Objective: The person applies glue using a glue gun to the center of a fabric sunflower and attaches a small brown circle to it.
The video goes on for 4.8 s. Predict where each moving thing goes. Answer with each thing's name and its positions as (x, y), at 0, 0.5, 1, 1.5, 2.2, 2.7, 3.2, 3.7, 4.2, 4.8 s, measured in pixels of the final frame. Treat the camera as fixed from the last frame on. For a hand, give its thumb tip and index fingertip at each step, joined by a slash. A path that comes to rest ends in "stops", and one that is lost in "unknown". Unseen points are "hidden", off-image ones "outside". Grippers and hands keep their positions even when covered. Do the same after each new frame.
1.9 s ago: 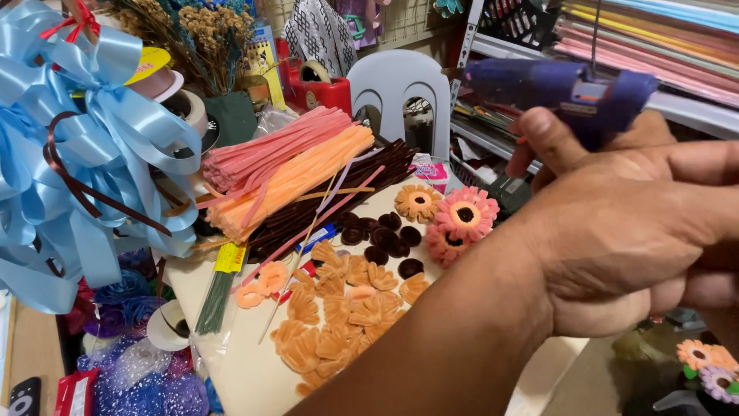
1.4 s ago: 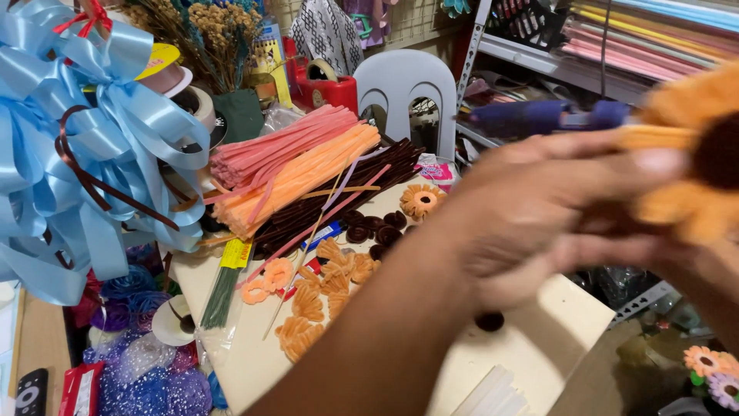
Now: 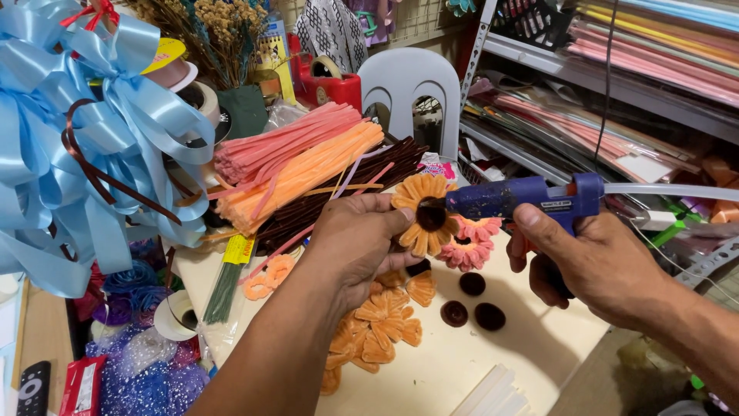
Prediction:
blue hot glue gun: (537, 203) (538, 196) (544, 191) (548, 190) (546, 193) (543, 201) (538, 201) (536, 199) (534, 195) (534, 192)
large orange sunflower with brown center: (430, 214) (429, 214) (426, 210) (421, 203) (415, 194) (414, 191) (414, 191) (418, 193) (424, 195) (428, 196)
left hand: (414, 212)/(405, 209) (414, 213)/(407, 206) (410, 209)/(408, 208) (401, 204)/(394, 201) (395, 198)/(379, 190) (395, 197)/(383, 190) (397, 195)/(383, 191) (400, 195)/(386, 195) (408, 196)/(396, 197) (411, 197)/(399, 200)
right hand: (520, 207)/(520, 274) (520, 199)/(527, 273) (522, 193)/(534, 267) (527, 191)/(540, 267) (525, 199)/(544, 274) (522, 207)/(544, 278) (517, 208)/(539, 277) (515, 207)/(537, 273) (512, 202)/(532, 265) (512, 199)/(531, 264)

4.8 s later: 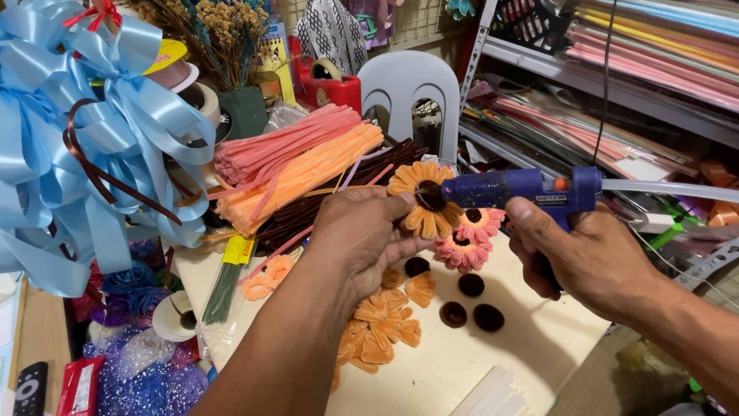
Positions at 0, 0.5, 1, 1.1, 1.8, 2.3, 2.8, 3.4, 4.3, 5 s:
blue hot glue gun: (533, 192) (533, 185) (525, 184) (525, 185) (523, 184) (588, 261) (533, 285) (537, 292) stops
large orange sunflower with brown center: (428, 196) (423, 204) (421, 204) (421, 203) (419, 205) (285, 147) (353, 186) (380, 186) (416, 200) (423, 195)
small peach fuzzy ring: (367, 289) (367, 289) (367, 289) (367, 289) (367, 289) (367, 289) (367, 289) (370, 287) (433, 192) (430, 188)
left hand: (411, 197)/(399, 200) (407, 202)/(399, 202) (406, 202)/(392, 202) (405, 201)/(391, 201) (403, 206)/(392, 205) (269, 166)/(276, 160) (331, 198)/(336, 194) (355, 196)/(364, 188) (398, 203)/(403, 192) (402, 201)/(414, 191)
right hand: (512, 199)/(530, 264) (510, 193)/(527, 260) (507, 194)/(523, 251) (506, 195)/(526, 256) (509, 195)/(527, 254) (580, 283)/(581, 263) (565, 316)/(546, 261) (373, 295)/(387, 297) (441, 193)/(447, 187) (446, 194)/(433, 165)

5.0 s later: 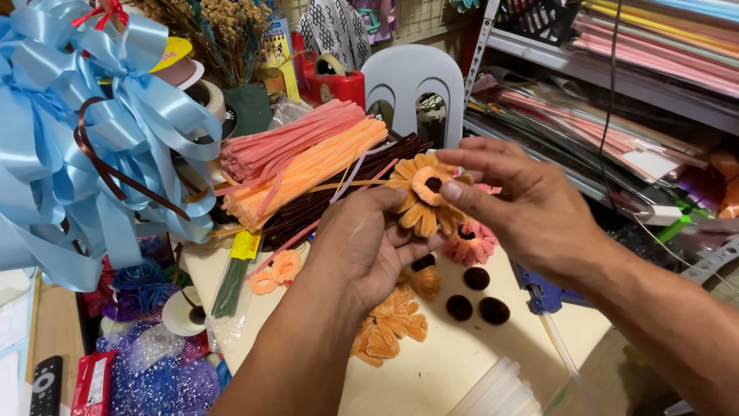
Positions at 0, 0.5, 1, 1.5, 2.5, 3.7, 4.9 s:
large orange sunflower with brown center: (427, 192) (443, 187) (447, 182) (449, 172) (455, 181) (464, 187) (468, 195)
small peach fuzzy ring: (433, 185) (446, 183) (448, 178) (453, 168) (459, 178) (469, 183) (470, 192)
left hand: (406, 198)/(418, 187) (443, 173)/(431, 178) (442, 169)/(428, 177) (445, 160)/(436, 161) (450, 160)/(443, 174) (466, 160)/(451, 180) (462, 165)/(449, 186)
right hand: (450, 190)/(436, 161) (459, 178)/(443, 159) (468, 167)/(454, 147) (457, 182)/(446, 146) (470, 176)/(461, 179) (488, 138)/(478, 174) (475, 160)/(460, 186)

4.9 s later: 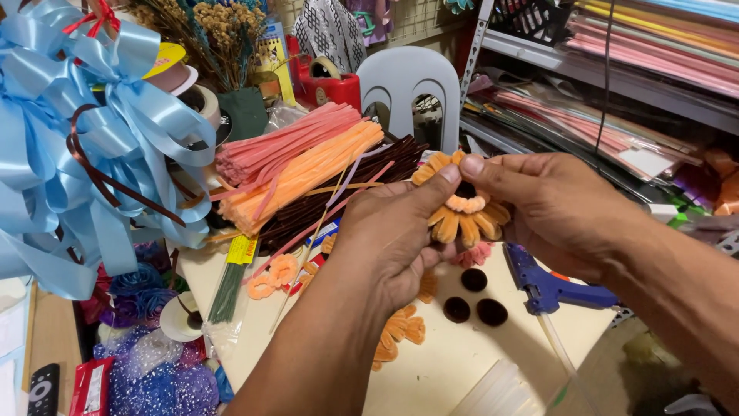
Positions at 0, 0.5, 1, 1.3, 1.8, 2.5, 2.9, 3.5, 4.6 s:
large orange sunflower with brown center: (463, 195) (462, 196) (458, 189) (459, 198) (447, 193) (450, 189) (456, 186) (455, 184) (442, 195)
small peach fuzzy ring: (464, 192) (463, 192) (459, 187) (460, 195) (448, 190) (452, 186) (459, 184) (458, 182) (444, 193)
left hand: (457, 166)/(444, 187) (454, 174)/(453, 186) (452, 193)/(449, 192) (461, 176)/(450, 184) (448, 170)/(436, 179) (446, 165)/(433, 174) (466, 188)/(446, 185) (453, 166)/(432, 179) (447, 159)/(429, 182)
right hand: (469, 161)/(455, 186) (462, 166)/(442, 181) (473, 174)/(461, 178) (467, 183)/(447, 190) (473, 191)/(461, 160) (478, 187)/(460, 157) (473, 174)/(461, 176) (466, 188)/(451, 175) (499, 149)/(486, 189)

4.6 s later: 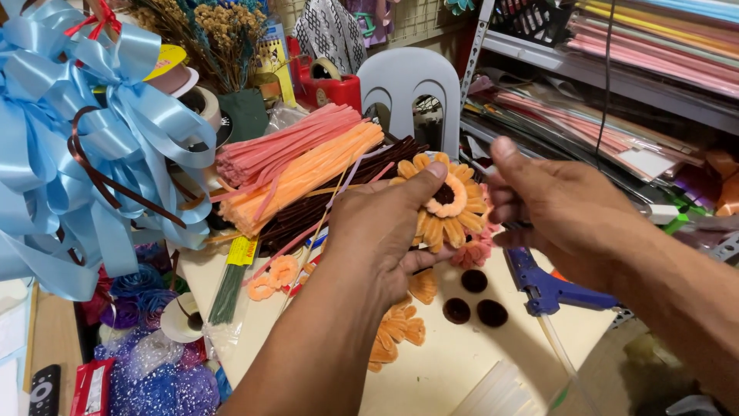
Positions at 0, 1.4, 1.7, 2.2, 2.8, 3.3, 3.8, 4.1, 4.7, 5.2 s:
large orange sunflower with brown center: (442, 196) (456, 183) (454, 192) (454, 194) (449, 190) (442, 189) (454, 200) (459, 214) (442, 191) (430, 209)
small peach fuzzy ring: (445, 194) (459, 181) (456, 189) (456, 191) (450, 188) (444, 188) (455, 199) (460, 214) (443, 190) (431, 209)
left hand: (447, 161)/(429, 183) (452, 164)/(441, 185) (444, 166)/(443, 190) (445, 184)/(435, 191) (437, 174)/(433, 187) (428, 153)/(434, 180) (444, 188)/(444, 197) (454, 202)/(447, 205) (431, 173)/(439, 190) (429, 204)/(432, 201)
right hand: (499, 150)/(487, 190) (458, 201)/(443, 191) (475, 185)/(455, 198) (468, 183)/(449, 185) (473, 177)/(468, 176) (466, 185)/(457, 172) (459, 184)/(439, 186) (460, 198)/(449, 200) (463, 185)/(442, 189) (453, 190)/(444, 198)

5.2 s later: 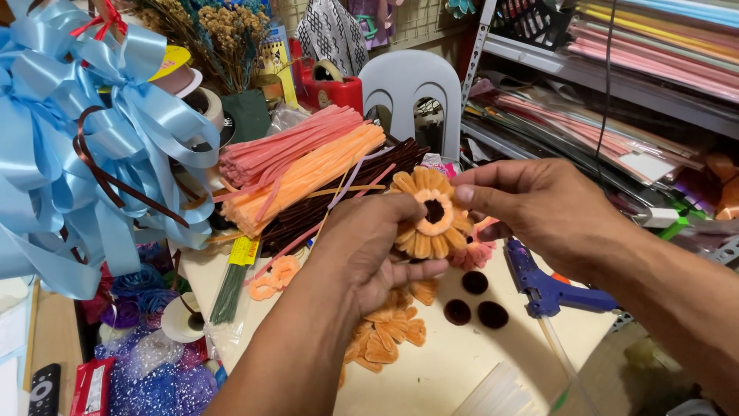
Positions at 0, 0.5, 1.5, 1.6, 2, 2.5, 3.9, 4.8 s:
large orange sunflower with brown center: (432, 211) (427, 214) (419, 218) (422, 226) (428, 232) (432, 241) (439, 222) (439, 205)
small peach fuzzy ring: (433, 211) (429, 213) (422, 216) (425, 226) (429, 234) (434, 237) (439, 218) (440, 199)
left hand: (431, 207)/(433, 204) (443, 213)/(394, 196) (438, 217)/(406, 206) (444, 222)/(425, 219) (453, 225)/(401, 215) (455, 239)/(445, 229) (458, 219)/(450, 214) (459, 205)/(449, 210)
right hand: (455, 193)/(446, 201) (453, 201)/(455, 211) (443, 225)/(445, 227) (446, 224)/(447, 225) (446, 234)/(441, 225) (444, 236)/(431, 222) (459, 213)/(450, 201) (472, 201)/(470, 208)

